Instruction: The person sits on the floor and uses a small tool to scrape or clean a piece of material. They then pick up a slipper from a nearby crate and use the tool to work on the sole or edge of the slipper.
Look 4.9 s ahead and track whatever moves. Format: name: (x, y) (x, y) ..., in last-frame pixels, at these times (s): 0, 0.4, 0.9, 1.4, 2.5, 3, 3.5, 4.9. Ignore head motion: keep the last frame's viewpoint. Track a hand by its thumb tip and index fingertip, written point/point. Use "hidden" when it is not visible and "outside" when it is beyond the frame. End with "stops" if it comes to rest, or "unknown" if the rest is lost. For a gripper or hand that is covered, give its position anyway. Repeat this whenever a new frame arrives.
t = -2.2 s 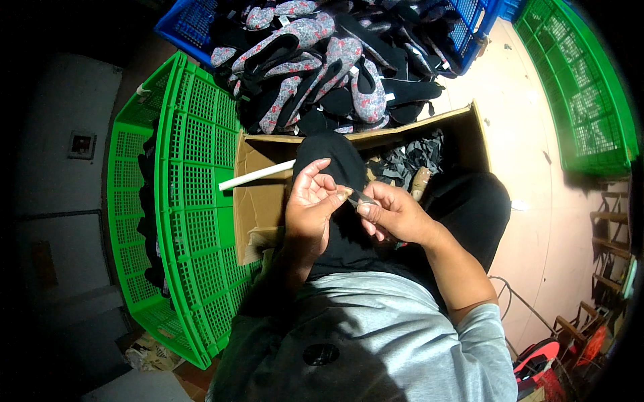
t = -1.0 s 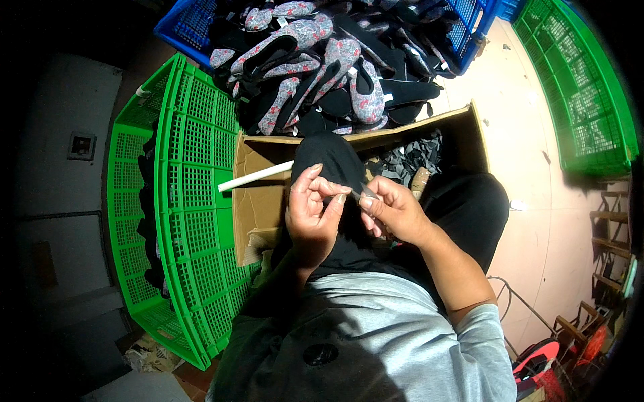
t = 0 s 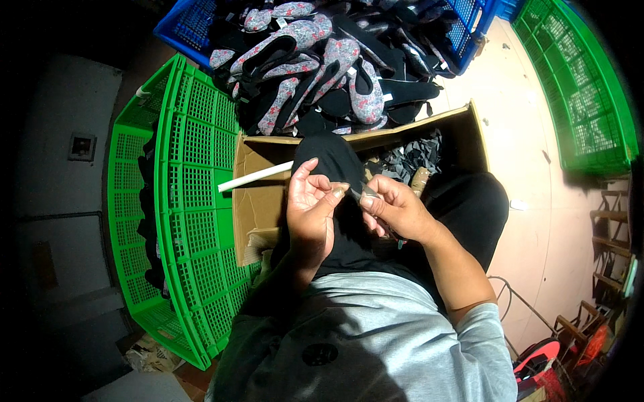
left hand: (337, 192)/(318, 161) (340, 192)/(318, 162) (343, 195)/(321, 162) (345, 196)/(330, 164) (342, 194)/(322, 162) stops

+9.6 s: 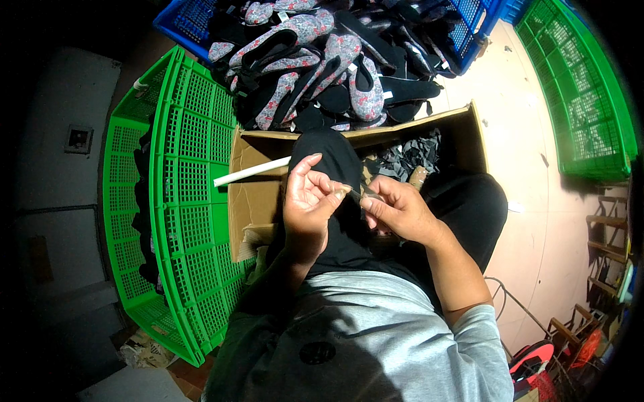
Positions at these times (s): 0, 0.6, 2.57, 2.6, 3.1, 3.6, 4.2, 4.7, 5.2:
red-handled metal scissors: (372, 200) (372, 200) (376, 196) (376, 196) (378, 196) (379, 196) (393, 189) (377, 195) (378, 194)
left hand: (341, 191)/(321, 156) (344, 193)/(323, 156) (341, 189)/(333, 164) (341, 189)/(333, 164) (345, 190)/(332, 164) (348, 191)/(332, 166) (349, 195)/(334, 168) (341, 186)/(330, 160) (343, 187)/(333, 161)
right hand: (364, 201)/(371, 208) (366, 203)/(370, 206) (368, 196)/(373, 203) (368, 196)/(372, 203) (369, 195)/(373, 202) (371, 197)/(375, 203) (384, 193)/(387, 197) (369, 196)/(375, 204) (368, 195)/(374, 201)

